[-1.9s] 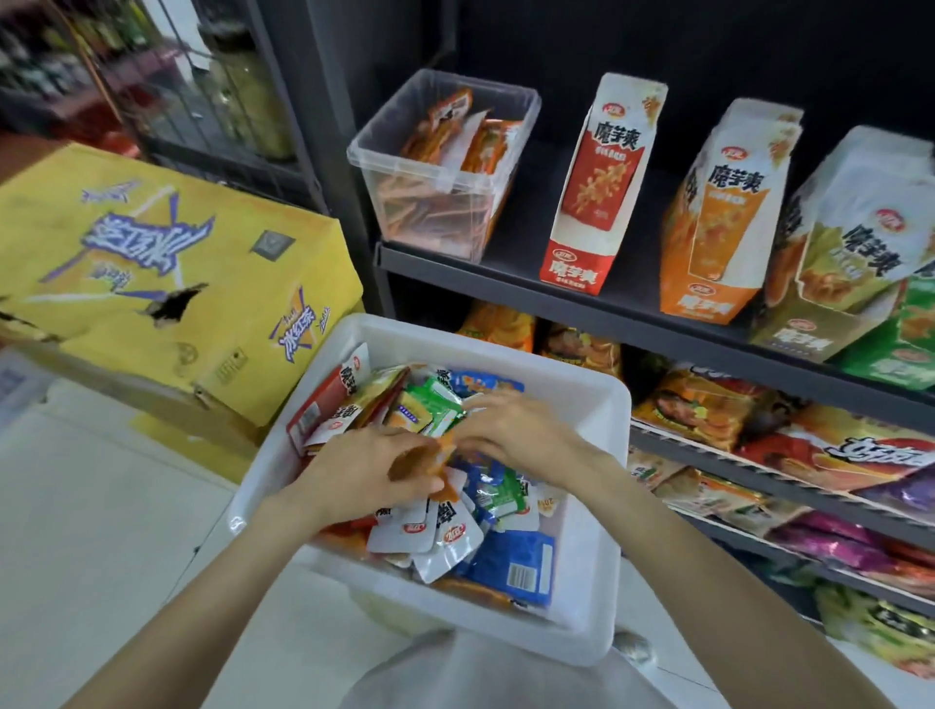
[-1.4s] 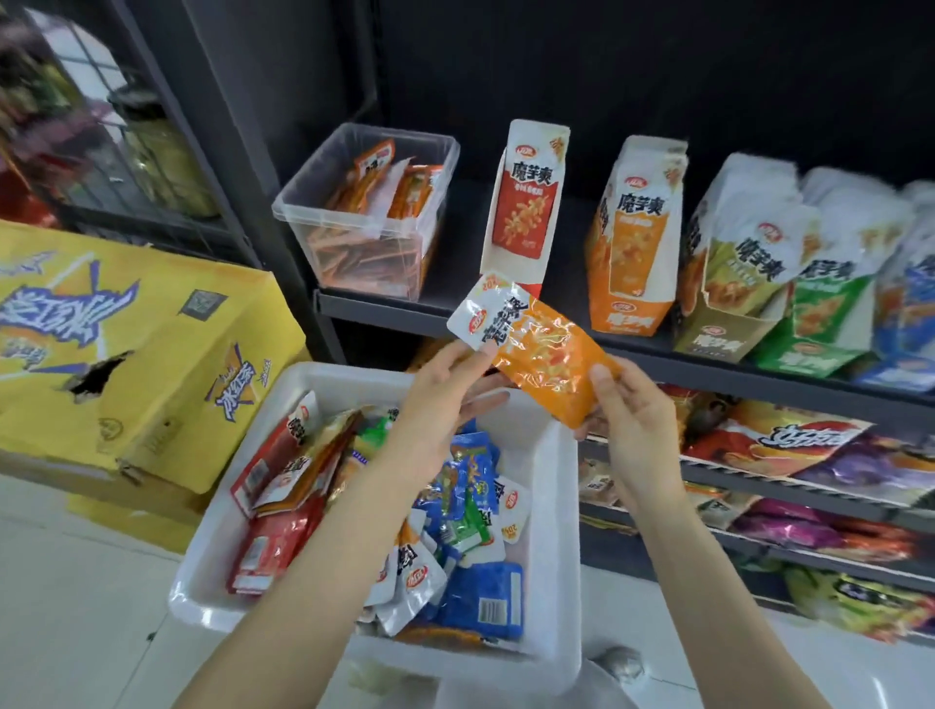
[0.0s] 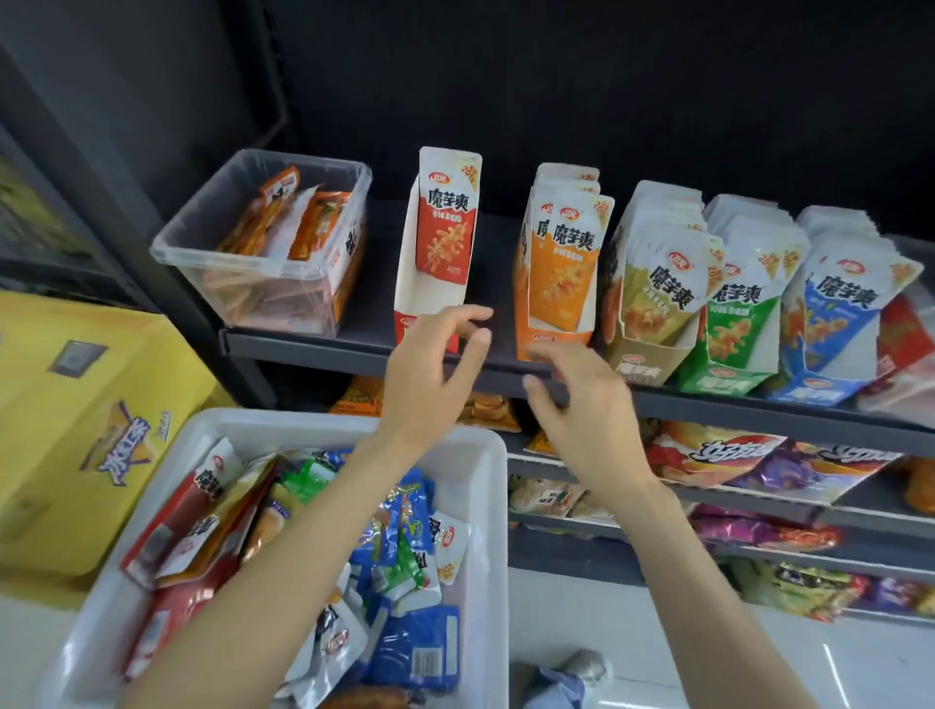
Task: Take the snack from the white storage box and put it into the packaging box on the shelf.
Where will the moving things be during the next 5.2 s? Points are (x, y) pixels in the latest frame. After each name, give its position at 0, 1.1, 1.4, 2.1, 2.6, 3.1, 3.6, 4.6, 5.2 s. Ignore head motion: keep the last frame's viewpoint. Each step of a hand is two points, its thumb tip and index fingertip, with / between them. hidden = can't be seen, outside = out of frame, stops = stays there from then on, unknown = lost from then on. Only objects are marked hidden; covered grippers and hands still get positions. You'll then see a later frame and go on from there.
red konjac snack packet: hidden hidden (347, 534) (457, 443) (464, 193) (447, 234) stops
green konjac snack packet: hidden hidden hidden hidden hidden hidden (304, 520) (395, 430) (488, 420)
left hand: (483, 327)/(489, 308) (282, 558)/(276, 572) (280, 480)/(293, 486) (450, 459)/(436, 393) (410, 274)/(398, 233) (404, 290)/(404, 247) (293, 504)/(297, 471) (302, 489)/(315, 474) (470, 405)/(470, 387)
right hand: (531, 377)/(524, 344) (327, 563)/(307, 538) (363, 524)/(372, 496) (463, 406)/(476, 378) (495, 139)/(499, 144) (475, 176)/(479, 158) (355, 498)/(343, 480) (453, 463)/(448, 456) (564, 468)/(581, 446)

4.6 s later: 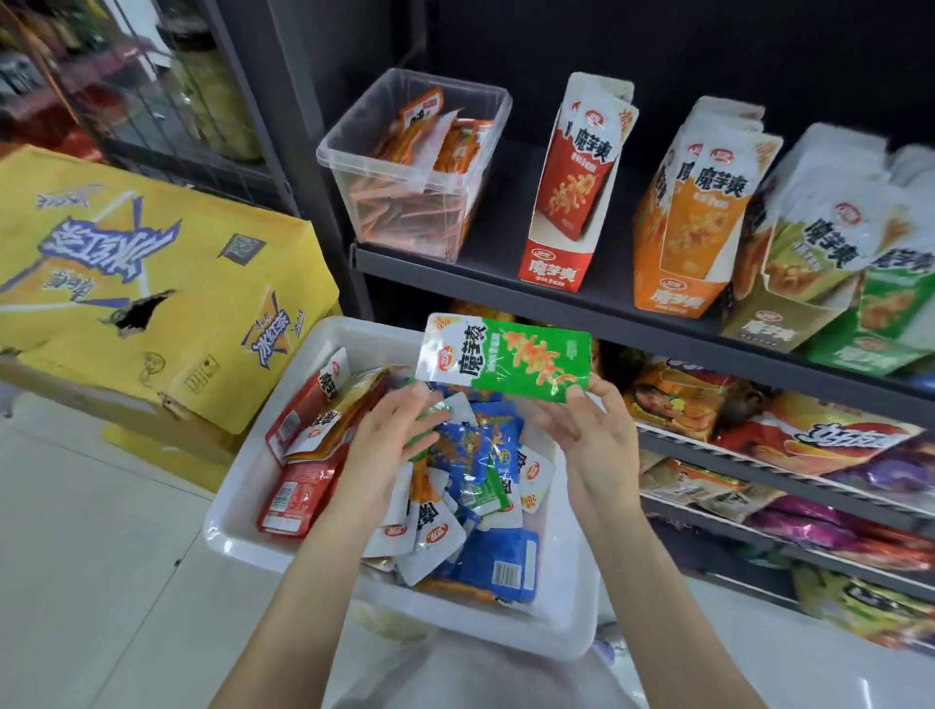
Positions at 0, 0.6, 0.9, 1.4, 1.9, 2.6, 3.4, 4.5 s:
green konjac snack packet: (505, 357) (611, 353) (820, 386) (926, 269) (882, 298) stops
green konjac snack packet: hidden hidden hidden hidden hidden hidden (457, 381) outside
left hand: (428, 390)/(434, 381) (609, 328)/(615, 308) (873, 338)/(876, 310) (841, 333)/(852, 309) (859, 322)/(867, 299) (410, 444)/(405, 409) (439, 386)/(434, 365) (794, 341)/(820, 312)
right hand: (569, 390)/(566, 382) (687, 409)/(708, 391) (873, 374)/(898, 365) outside outside (461, 436)/(456, 406) (493, 411)/(493, 405) outside

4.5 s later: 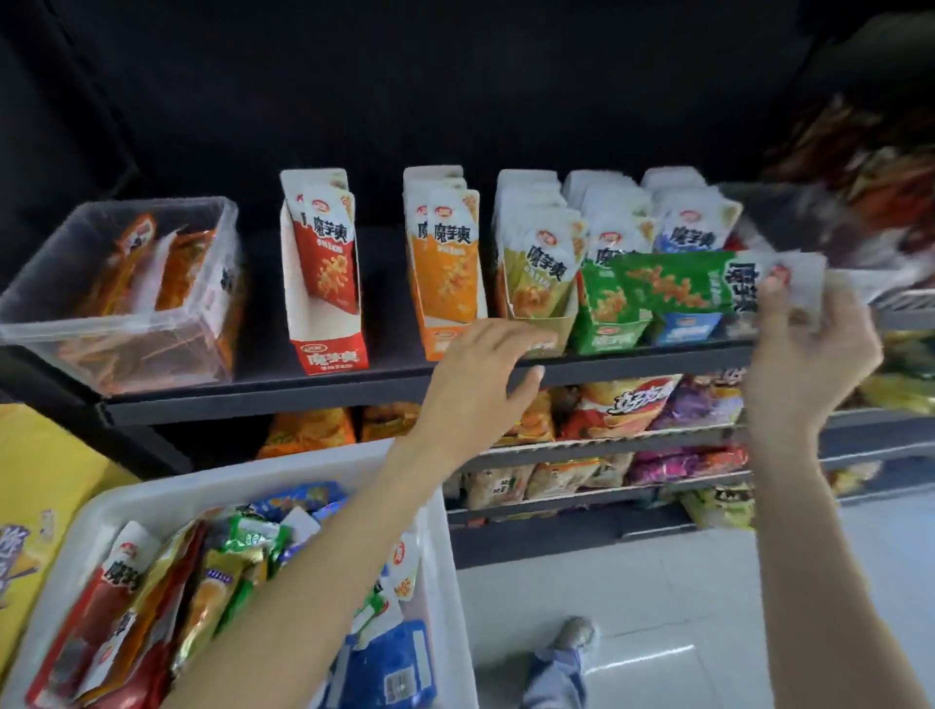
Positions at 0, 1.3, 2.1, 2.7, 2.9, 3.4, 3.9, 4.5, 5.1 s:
green konjac snack packet: (704, 284) (614, 281) stops
red konjac snack packet: hidden hidden (253, 680) (260, 600) (297, 564) (310, 199) (285, 290) stops
left hand: (535, 363)/(546, 331) (450, 410)/(450, 379) (260, 690)/(246, 638) (164, 560)/(196, 562) (256, 544)/(231, 516) (282, 341)/(255, 308) (306, 353)/(292, 310) (198, 560)/(194, 524) (163, 624)/(138, 586)
right hand: (789, 265)/(778, 281) (509, 419)/(506, 387) (238, 644)/(240, 604) (226, 574)/(235, 537) (255, 527)/(268, 519) (339, 155)/(355, 157) (355, 215)/(355, 197) (279, 561)/(268, 548) (226, 677)/(209, 611)

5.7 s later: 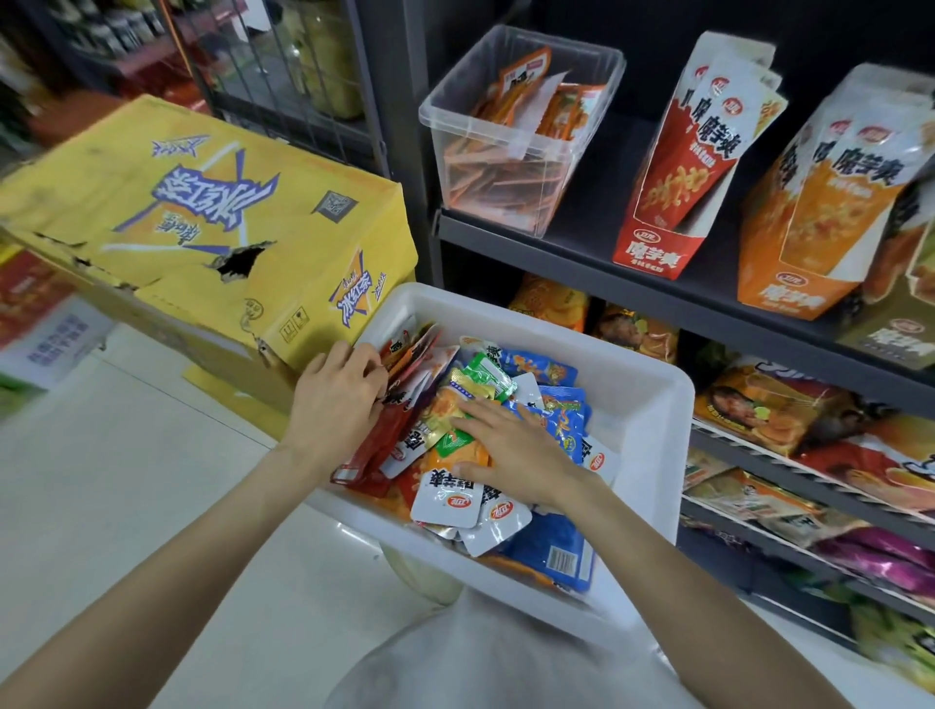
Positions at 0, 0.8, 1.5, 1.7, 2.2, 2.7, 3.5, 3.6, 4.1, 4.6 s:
red konjac snack packet: hidden (541, 336) (803, 81) (727, 117) (696, 149) stops
red konjac snack packet: hidden hidden hidden hidden hidden hidden (381, 432) (388, 424) (505, 388) (719, 263)
left hand: (368, 405)/(368, 398) (458, 270)/(486, 300) (677, 171)/(679, 111) (657, 211)/(654, 147) (657, 212)/(652, 155) (484, 301)/(493, 283) (387, 457)/(381, 428) (362, 434)/(372, 420) (446, 395)/(456, 380) (591, 273)/(596, 256)
right hand: (451, 464)/(449, 409) (558, 315)/(561, 308) (867, 58)/(927, 37) (766, 96)/(804, 73) (729, 133)/(772, 70) (558, 381)/(552, 356) (449, 480)/(446, 423) (449, 480)/(446, 422) (553, 354)/(569, 334) (764, 257)/(821, 237)

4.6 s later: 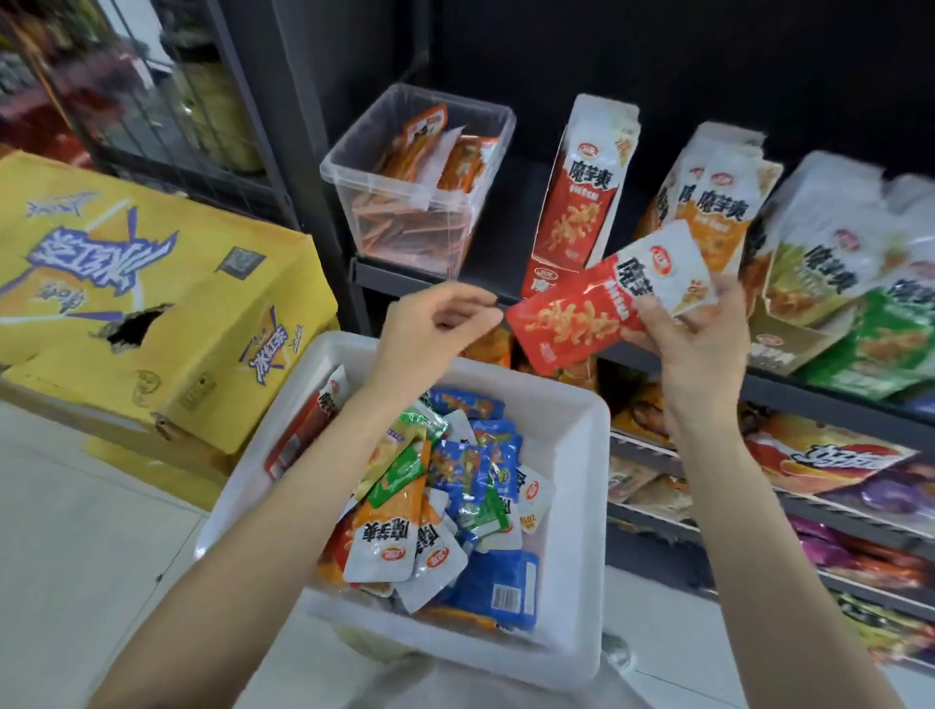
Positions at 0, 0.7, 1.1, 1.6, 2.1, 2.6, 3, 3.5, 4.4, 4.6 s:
red konjac snack packet: (611, 298) (585, 208) stops
orange konjac snack packet: (390, 516) (390, 516) (390, 516) (393, 515) (464, 414) (596, 424) (799, 198) (709, 233) stops
orange konjac snack packet: hidden hidden hidden hidden (410, 543) hidden hidden hidden (416, 539) (421, 524)
left hand: (497, 316)/(499, 301) (543, 258)/(535, 227) (483, 304)/(491, 288) (381, 493)/(404, 459) (376, 397)/(423, 399) (562, 445)/(585, 403) (692, 291)/(680, 240) (678, 293)/(670, 239) (396, 558)/(415, 494) (409, 570)/(445, 487)
right hand: (643, 293)/(685, 274) (613, 178)/(646, 123) (563, 309)/(563, 285) (429, 501)/(402, 499) (489, 418)/(490, 421) (621, 411)/(656, 373) (859, 191)/(901, 160) (749, 211)/(785, 160) (415, 534)/(433, 501) (455, 491)/(442, 488)

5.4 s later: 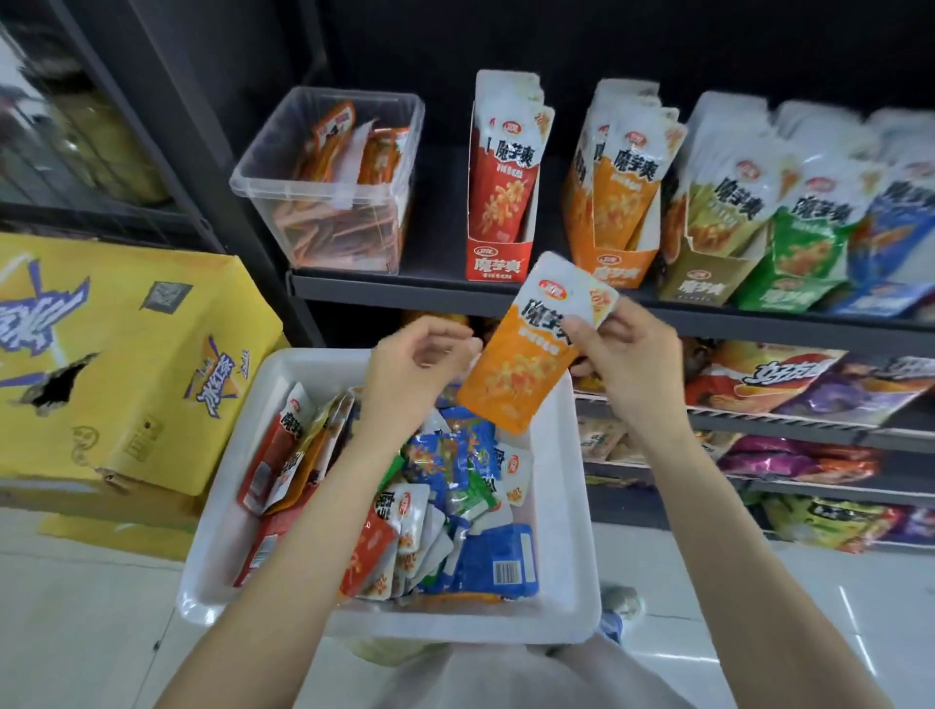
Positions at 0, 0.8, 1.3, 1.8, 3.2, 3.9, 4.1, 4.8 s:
orange konjac snack packet: (535, 342) (631, 189) (626, 188) (626, 188) (626, 188) hidden hidden hidden
orange konjac snack packet: hidden hidden hidden hidden (746, 158) (625, 191) stops
left hand: (480, 344)/(473, 335) (597, 251)/(597, 241) (550, 274)/(551, 257) (400, 512)/(395, 468) (593, 247)/(593, 217) (588, 260)/(594, 250) (584, 242)/(583, 222) (392, 487)/(390, 447)
right hand: (568, 316)/(572, 299) (659, 163)/(677, 142) (614, 295)/(611, 275) (405, 489)/(431, 485) (813, 140)/(826, 141) (650, 160)/(663, 114) (637, 192)/(640, 159) (431, 461)/(434, 419)

